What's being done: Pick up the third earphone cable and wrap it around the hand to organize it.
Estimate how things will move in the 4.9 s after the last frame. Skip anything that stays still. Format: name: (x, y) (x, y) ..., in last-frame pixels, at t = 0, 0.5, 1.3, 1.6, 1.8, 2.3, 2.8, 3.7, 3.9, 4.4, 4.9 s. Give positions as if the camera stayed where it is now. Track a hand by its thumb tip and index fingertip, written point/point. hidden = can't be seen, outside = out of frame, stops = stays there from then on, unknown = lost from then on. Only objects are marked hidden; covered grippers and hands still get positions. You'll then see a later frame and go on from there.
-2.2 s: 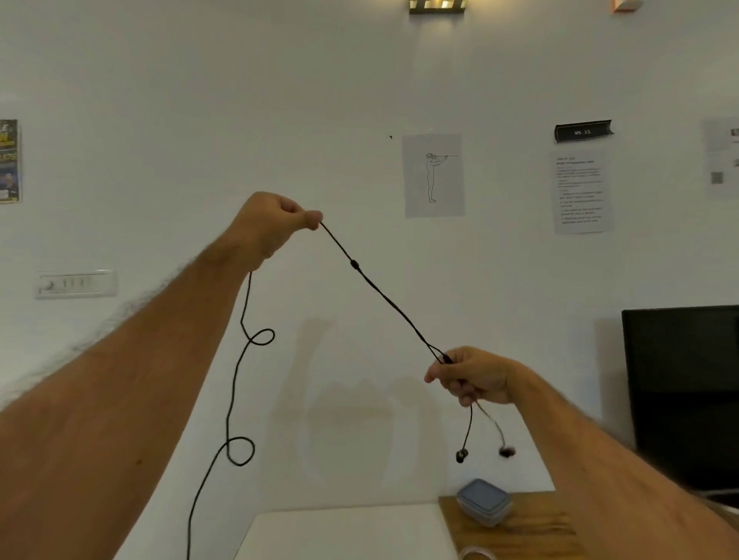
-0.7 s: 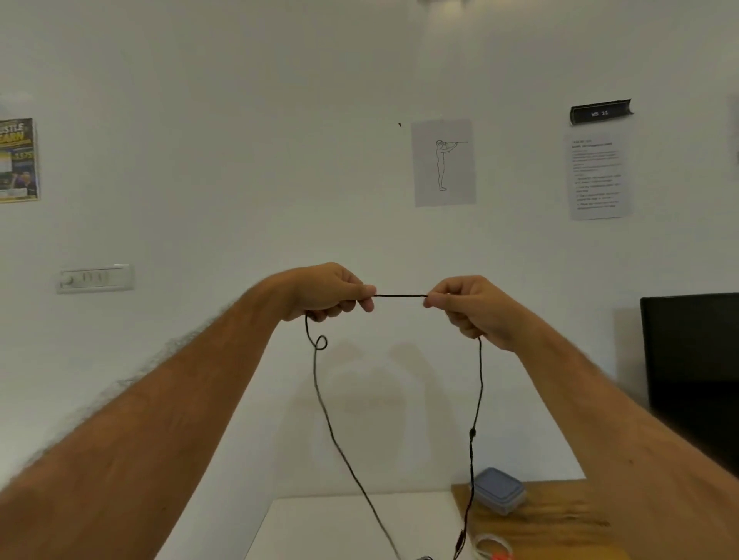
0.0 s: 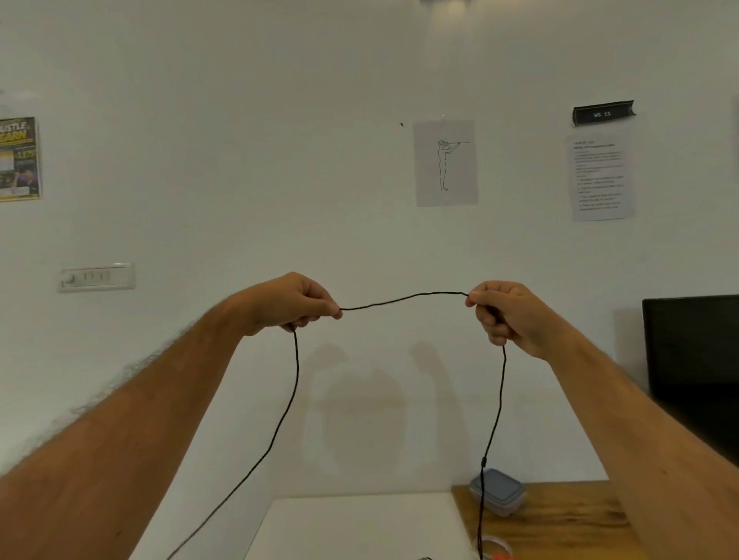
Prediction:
black wired earphones: (421, 293) (462, 355) (481, 383) (461, 388) (453, 387) (446, 394) (442, 362) (430, 412) (434, 428) (444, 472) (456, 532)
left hand: (337, 309)/(338, 320) (379, 295)/(378, 313) (367, 284)/(364, 308) (384, 281)/(382, 305) (391, 277)/(389, 302) (396, 289)/(398, 316) (412, 278)/(417, 309) (409, 265)/(433, 280) (396, 265)/(421, 271) (394, 318)/(412, 309) (382, 403)/(400, 416)
right hand: (473, 297)/(471, 307) (404, 300)/(401, 310) (438, 275)/(444, 284) (410, 292)/(411, 291) (398, 284)/(401, 286) (404, 295)/(398, 295) (411, 254)/(412, 266) (395, 329)/(393, 348) (394, 351)/(385, 363) (391, 388)/(385, 399) (401, 439)/(404, 451)

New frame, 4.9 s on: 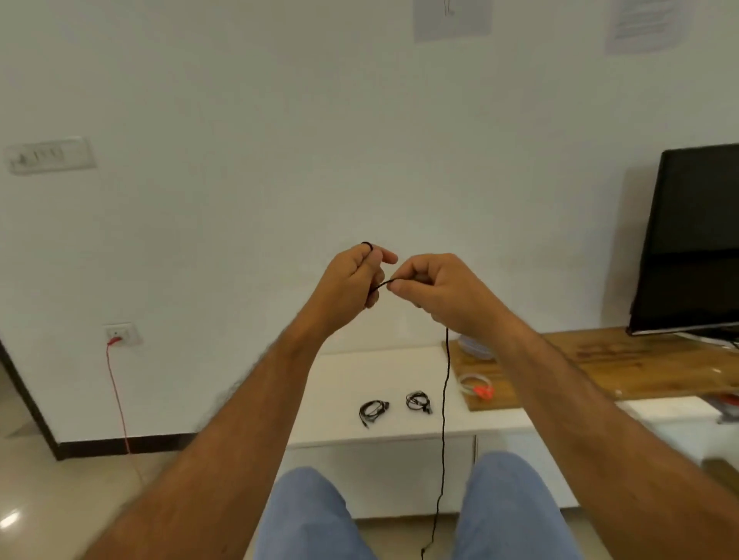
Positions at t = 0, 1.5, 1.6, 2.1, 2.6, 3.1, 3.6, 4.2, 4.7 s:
black wired earphones: (447, 358) (436, 373) (436, 373) (412, 371) (388, 295) (396, 337) (400, 325) (394, 307) (372, 289)
left hand: (374, 251)/(393, 264) (407, 318)/(439, 326) (408, 318)/(437, 330) (389, 265)/(409, 285) (384, 257)/(414, 271) (389, 285)/(404, 308) (399, 286)/(421, 331) (399, 283)/(409, 294) (370, 248)/(396, 256)
right hand: (394, 282)/(397, 293) (409, 296)/(406, 299) (409, 299)/(408, 304) (394, 301)/(389, 311) (382, 336)/(376, 353) (401, 341)/(401, 351) (414, 299)/(409, 302) (393, 314)/(393, 320) (381, 338)/(371, 348)

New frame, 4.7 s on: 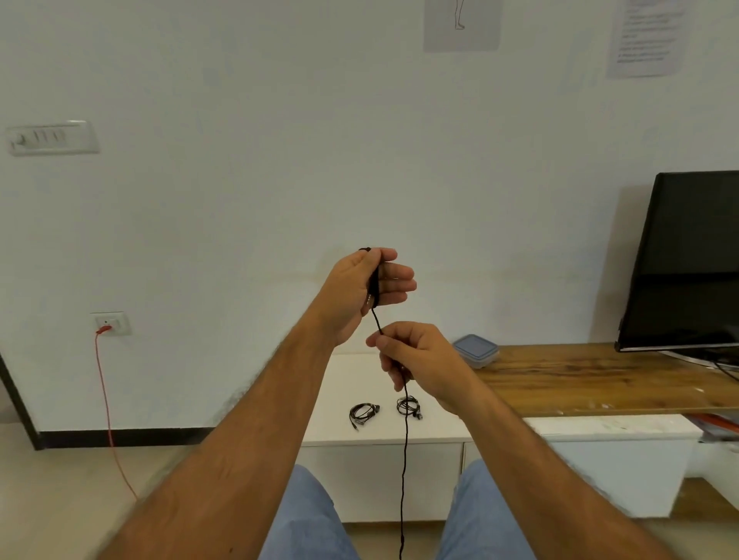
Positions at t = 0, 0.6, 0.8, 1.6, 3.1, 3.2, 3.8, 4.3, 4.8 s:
black wired earphones: (374, 289) (388, 316) (396, 312) (404, 320) (391, 301) (392, 306) (401, 305) (404, 309) (397, 302)
left hand: (374, 249)/(399, 258) (395, 283)/(415, 307) (398, 283)/(419, 306) (401, 312)/(440, 317) (395, 280)/(422, 277) (399, 286)/(424, 285) (399, 295)/(432, 317) (405, 295)/(411, 310) (400, 287)/(407, 303)
right hand: (380, 338)/(369, 347) (408, 283)/(401, 290) (411, 273)/(407, 275) (415, 272)/(411, 270) (398, 317)/(404, 333) (406, 310)/(405, 320) (419, 286)/(408, 280) (418, 280)/(409, 281) (420, 286)/(410, 276)

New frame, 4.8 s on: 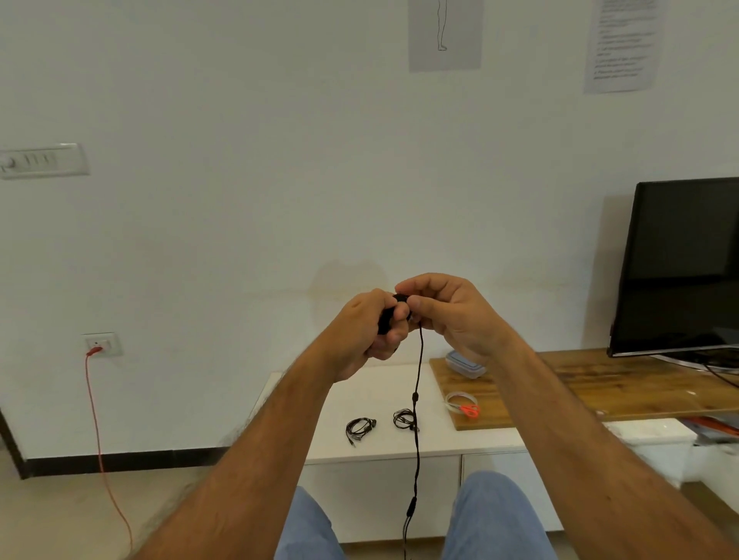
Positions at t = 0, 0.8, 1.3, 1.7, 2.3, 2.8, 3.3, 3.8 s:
black wired earphones: (387, 319) (382, 300) (374, 288) (377, 315) (391, 327) (397, 329) (392, 311) (382, 302)
left hand: (389, 303)/(396, 320) (384, 257)/(410, 272) (370, 248)/(398, 259) (379, 275)/(401, 292) (400, 292)/(422, 321) (402, 291)/(428, 320) (393, 269)/(422, 290) (368, 258)/(411, 271)
right hand: (409, 302)/(399, 292) (387, 332)/(374, 339) (389, 339)/(374, 345) (401, 327)/(395, 329) (414, 300)/(406, 290) (418, 295)/(410, 290) (405, 318)/(401, 327) (385, 362)/(372, 349)

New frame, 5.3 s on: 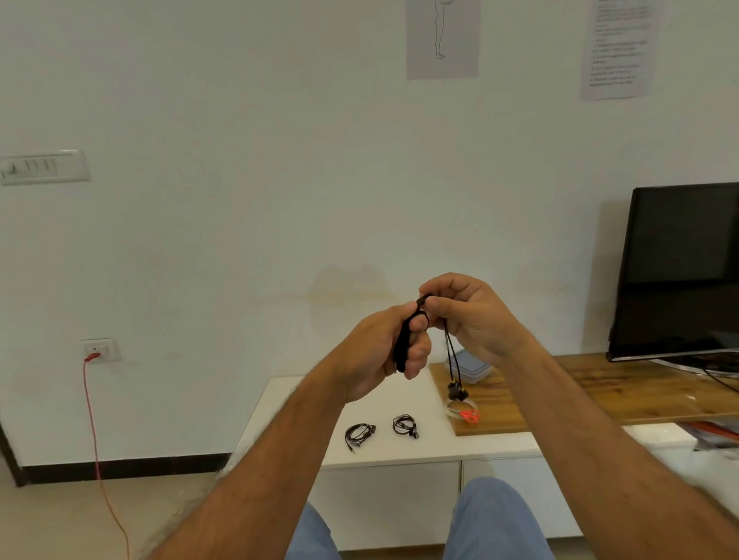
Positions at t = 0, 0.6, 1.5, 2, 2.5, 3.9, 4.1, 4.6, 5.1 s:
black wired earphones: (404, 341) (403, 303) (383, 292) (371, 307) (384, 359) (370, 384) (367, 391) (371, 401) (356, 405)
left hand: (411, 302)/(414, 331) (385, 274)/(387, 312) (353, 268)/(356, 300) (355, 262)/(380, 284) (395, 328)/(402, 354) (386, 301)/(383, 364) (385, 308)/(382, 372) (374, 360)/(376, 386) (351, 393)/(354, 389)
right hand: (417, 308)/(418, 291) (410, 315)/(392, 311) (397, 314)/(378, 314) (377, 358)/(361, 346) (400, 349)/(395, 358) (381, 356)/(377, 362) (381, 364)/(374, 368) (378, 384)/(375, 384) (362, 391)/(359, 392)

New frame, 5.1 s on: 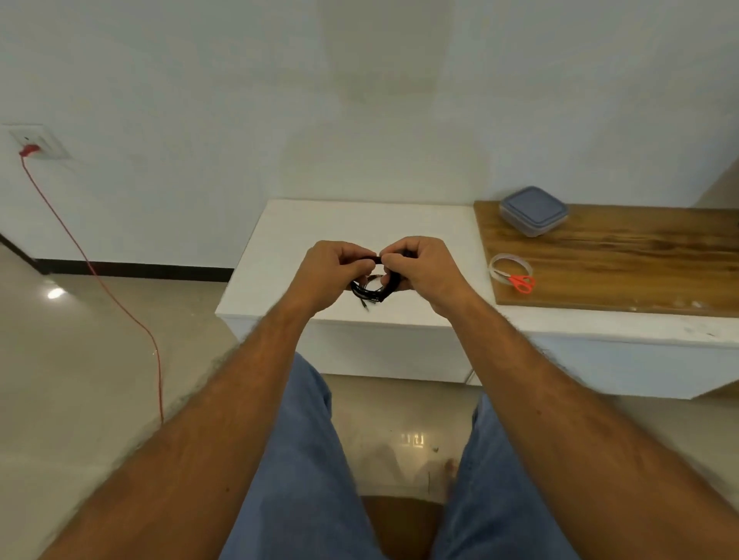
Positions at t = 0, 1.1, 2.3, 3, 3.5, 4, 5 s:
black wired earphones: (375, 281) (389, 260) (387, 264) (388, 257) (390, 251) stops
left hand: (369, 263)/(375, 255) (383, 246)/(385, 248) (384, 249)/(386, 251) (383, 241)/(385, 245) (383, 238)/(384, 245) (385, 238)/(388, 242) (379, 238)/(386, 240)
right hand: (387, 262)/(382, 262) (402, 243)/(400, 238) (401, 249)/(393, 245) (401, 254)/(387, 249) (393, 230)/(390, 242) (397, 246)/(392, 242) (397, 242)/(390, 238)

